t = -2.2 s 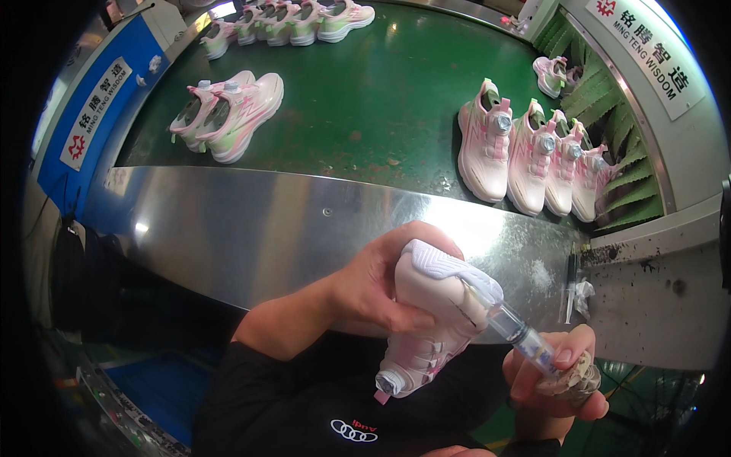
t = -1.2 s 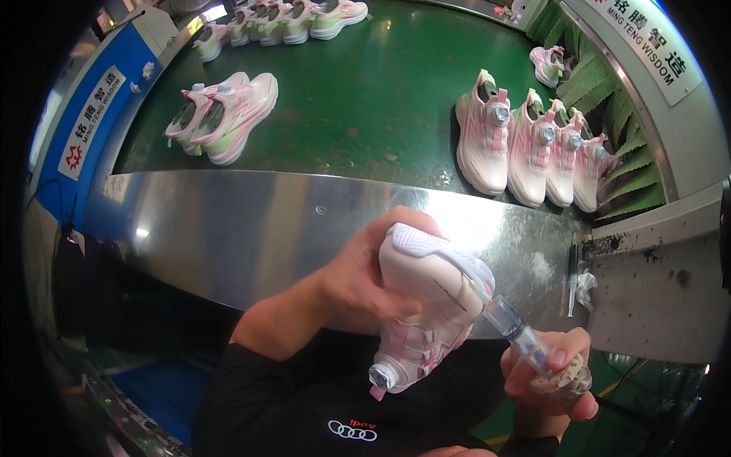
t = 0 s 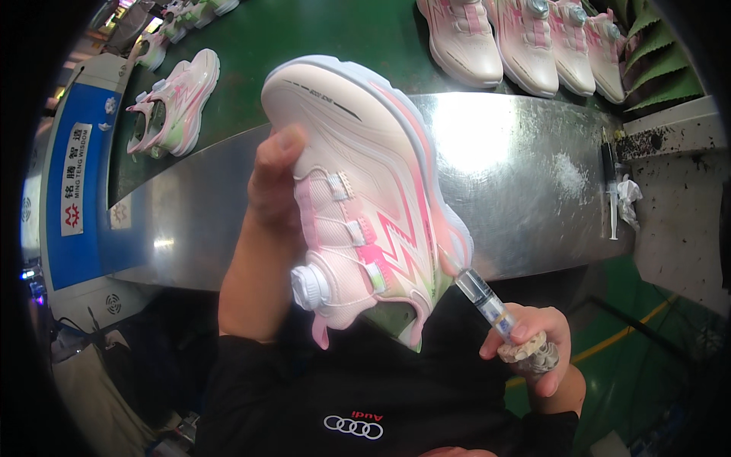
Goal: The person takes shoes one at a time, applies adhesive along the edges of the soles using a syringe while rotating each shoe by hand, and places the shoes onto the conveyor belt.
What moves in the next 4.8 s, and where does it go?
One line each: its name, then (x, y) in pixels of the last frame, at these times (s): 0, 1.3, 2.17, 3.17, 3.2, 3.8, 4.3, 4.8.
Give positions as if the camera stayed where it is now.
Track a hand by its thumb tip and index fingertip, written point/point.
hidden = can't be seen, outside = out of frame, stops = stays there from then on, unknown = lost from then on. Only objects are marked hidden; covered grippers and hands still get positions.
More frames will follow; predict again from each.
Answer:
adhesive syringe with wrapped plunger: (493, 311) (476, 304) (444, 322) (532, 404) (533, 403) (512, 391) (504, 379) (555, 265)
pink and white sneaker: (365, 200) (336, 211) (354, 260) (429, 262) (430, 261) (435, 242) (436, 227) (358, 270)
left hand: (275, 141)/(343, 108) (251, 154)/(293, 149) (298, 341)/(317, 282) (460, 333)/(486, 298) (463, 331)/(488, 296) (479, 314)/(501, 294) (486, 306)/(511, 277) (338, 366)/(380, 308)
right hand: (547, 402)/(510, 331) (483, 384)/(478, 325) (439, 406)/(443, 348) outside/(520, 445) outside/(518, 443) (471, 430)/(488, 417) (467, 408)/(480, 401) (512, 300)/(546, 271)

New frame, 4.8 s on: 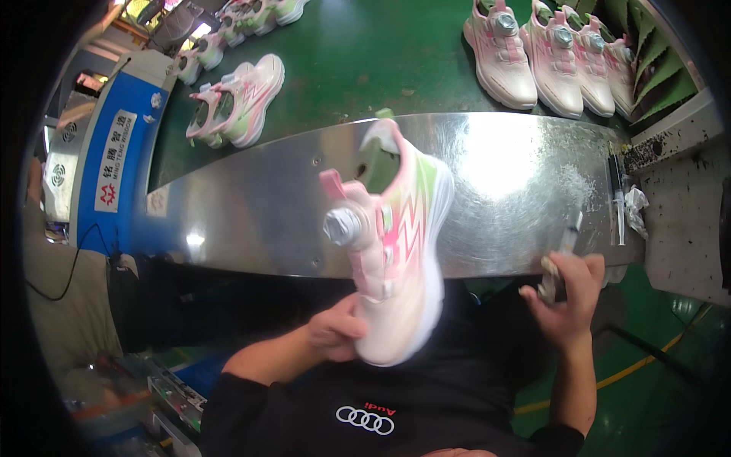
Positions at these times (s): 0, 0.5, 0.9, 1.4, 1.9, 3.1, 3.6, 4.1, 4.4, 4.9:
adhesive syringe with wrapped plunger: (562, 254) (554, 202) (559, 206) (552, 208) (551, 212) (574, 255) (491, 258) (470, 252) (493, 252) (498, 251)
pink and white sneaker: (394, 246) (441, 48) stops
pink and white sneaker: (251, 102) (251, 102) (251, 102) (251, 102) (266, 140) (413, 206) (421, 241) (419, 248) (412, 243) (393, 215)
left hand: (365, 334)/(407, 290) (395, 134)/(409, 128) (206, 139)/(220, 144) (202, 131)/(213, 137) (210, 154)/(221, 172) (367, 168)/(376, 103) (378, 245)/(381, 151) (376, 255)/(383, 156) (364, 237)/(371, 145) (334, 181)/(347, 109)
right hand: (525, 289)/(554, 257) (524, 240)/(547, 212) (526, 244)/(551, 215) (522, 240)/(548, 214) (519, 243)/(546, 214) (608, 383)/(590, 263) (633, 422)/(556, 284) (618, 415)/(531, 276) (629, 412)/(545, 288) (581, 380)/(531, 279)

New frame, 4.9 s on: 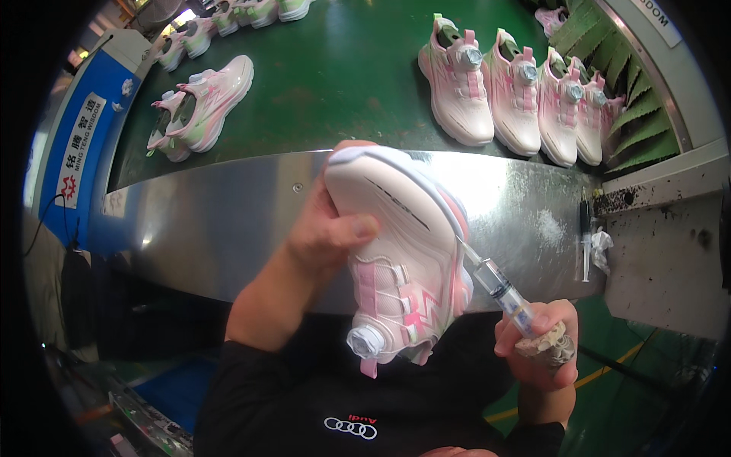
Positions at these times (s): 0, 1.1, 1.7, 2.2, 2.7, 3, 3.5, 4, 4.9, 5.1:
adhesive syringe with wrapped plunger: (509, 300) (487, 341) (471, 328) (451, 321) (458, 348) (476, 395) (522, 421) (509, 410) (499, 398) (498, 395)
pink and white sneaker: (400, 254) (374, 235) (341, 240) (337, 261) (385, 284) (392, 293) (432, 287) (446, 276) (450, 260) (450, 259)
left hand: (370, 232)/(378, 150) (343, 145)/(379, 146) (290, 174)/(311, 173) (265, 276)/(268, 265) (341, 368)/(364, 317) (375, 370)/(411, 327) (454, 352)/(475, 323) (473, 335)/(492, 313) (487, 329)/(506, 309) (485, 326)/(503, 307)
right hand: (571, 391)/(534, 323) (513, 408)/(497, 357) (475, 391)/(473, 346) (447, 387)/(453, 344) (454, 417)/(460, 370) outside/(476, 419) outside/(515, 449) (473, 451)/(491, 434) (472, 416)/(481, 410) (468, 418)/(479, 411)

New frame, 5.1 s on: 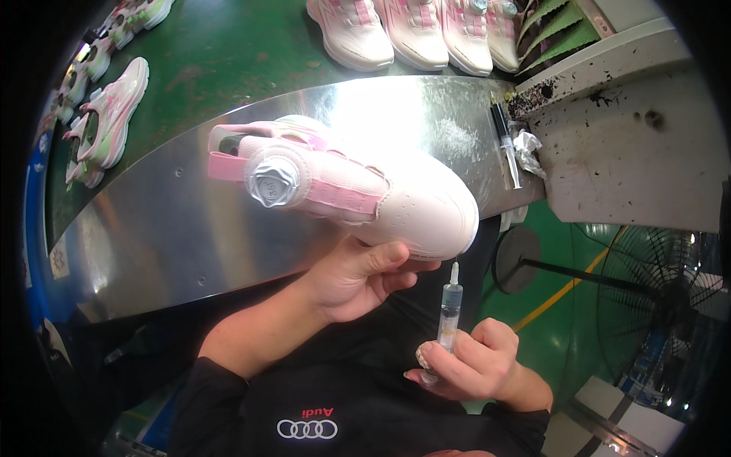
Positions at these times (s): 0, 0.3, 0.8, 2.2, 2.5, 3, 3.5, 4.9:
adhesive syringe with wrapped plunger: (447, 326) (488, 296) (436, 154) (446, 162) (453, 181) (449, 195) (466, 243) (387, 251)
pink and white sneaker: (345, 189) (333, 217) (260, 107) (294, 30) stops
pink and white sneaker: (117, 114) (117, 114) (117, 114) (122, 171) (208, 189) (209, 183) (272, 210) (264, 234)
left hand: (396, 248)/(418, 225) (348, 292)/(382, 258) (240, 186)/(264, 154) (73, 188)/(85, 204) (182, 259)/(204, 274) (157, 130)/(170, 133) (212, 183)/(232, 105) (221, 240)/(221, 133)
right hand: (422, 360)/(428, 349) (437, 345)/(465, 321) (410, 211)/(425, 170) (418, 209)/(439, 172) (430, 232)/(448, 187) (437, 247)/(446, 195) (515, 380)/(474, 238) (555, 387)/(435, 278)

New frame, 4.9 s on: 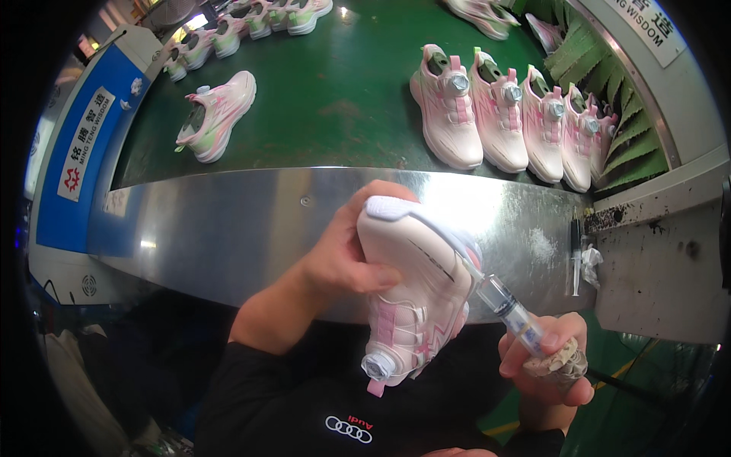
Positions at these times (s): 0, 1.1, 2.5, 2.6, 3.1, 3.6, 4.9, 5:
adhesive syringe with wrapped plunger: (521, 324) (484, 360) (459, 336) (456, 338) (463, 349) (479, 400) (500, 414) (499, 413)
pink and white sneaker: (416, 288) (398, 255) (348, 270) (348, 277) (393, 302) (407, 312) (459, 298) (460, 296)
left hand: (391, 285)/(413, 203) (354, 176)/(406, 179) (277, 255)/(281, 243) (276, 273)/(276, 261) (330, 369)/(344, 319) (387, 390)/(418, 350) (474, 351)/(491, 328) (475, 350)/(492, 328)
right hand: (586, 410)/(545, 343) (519, 421)/(493, 373) (458, 400)/(460, 356) (455, 403)/(457, 359) (455, 417)/(462, 369) outside/(481, 419) (468, 447)/(484, 434) (467, 444)/(483, 431)

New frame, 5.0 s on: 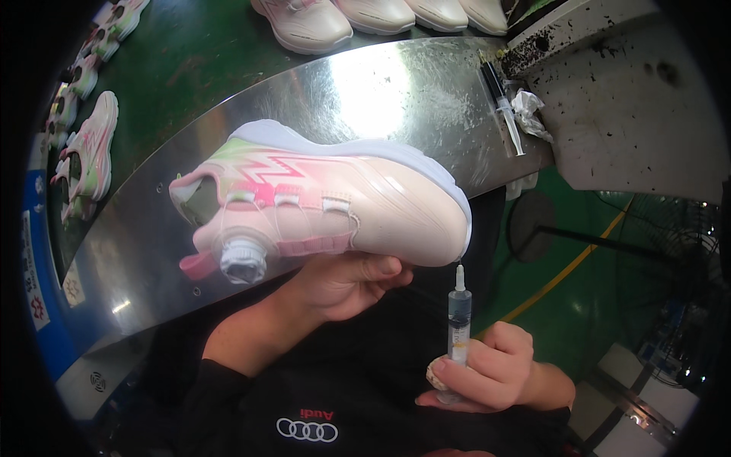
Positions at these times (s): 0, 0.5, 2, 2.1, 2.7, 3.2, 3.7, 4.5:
adhesive syringe with wrapped plunger: (458, 336) (448, 330) (484, 152) (489, 146) (478, 158) (501, 179) (481, 194) (456, 294)
pink and white sneaker: (329, 201) (327, 189) (242, 26) stops
pink and white sneaker: (93, 149) (93, 149) (93, 149) (93, 149) (97, 153) (180, 193) (174, 189) (250, 257)
left hand: (386, 263)/(404, 226) (390, 253)/(415, 219) (66, 197)/(84, 191) (69, 198)/(83, 194) (62, 176)/(73, 186) (183, 263)/(206, 281) (123, 161)/(135, 151) (184, 245)/(179, 145)
right hand: (432, 383)/(441, 368) (424, 363)/(430, 352) (491, 183)/(487, 169) (497, 172)/(490, 161) (489, 186)/(483, 166) (508, 190)/(496, 184) (459, 271)/(463, 201) (549, 446)/(501, 341)

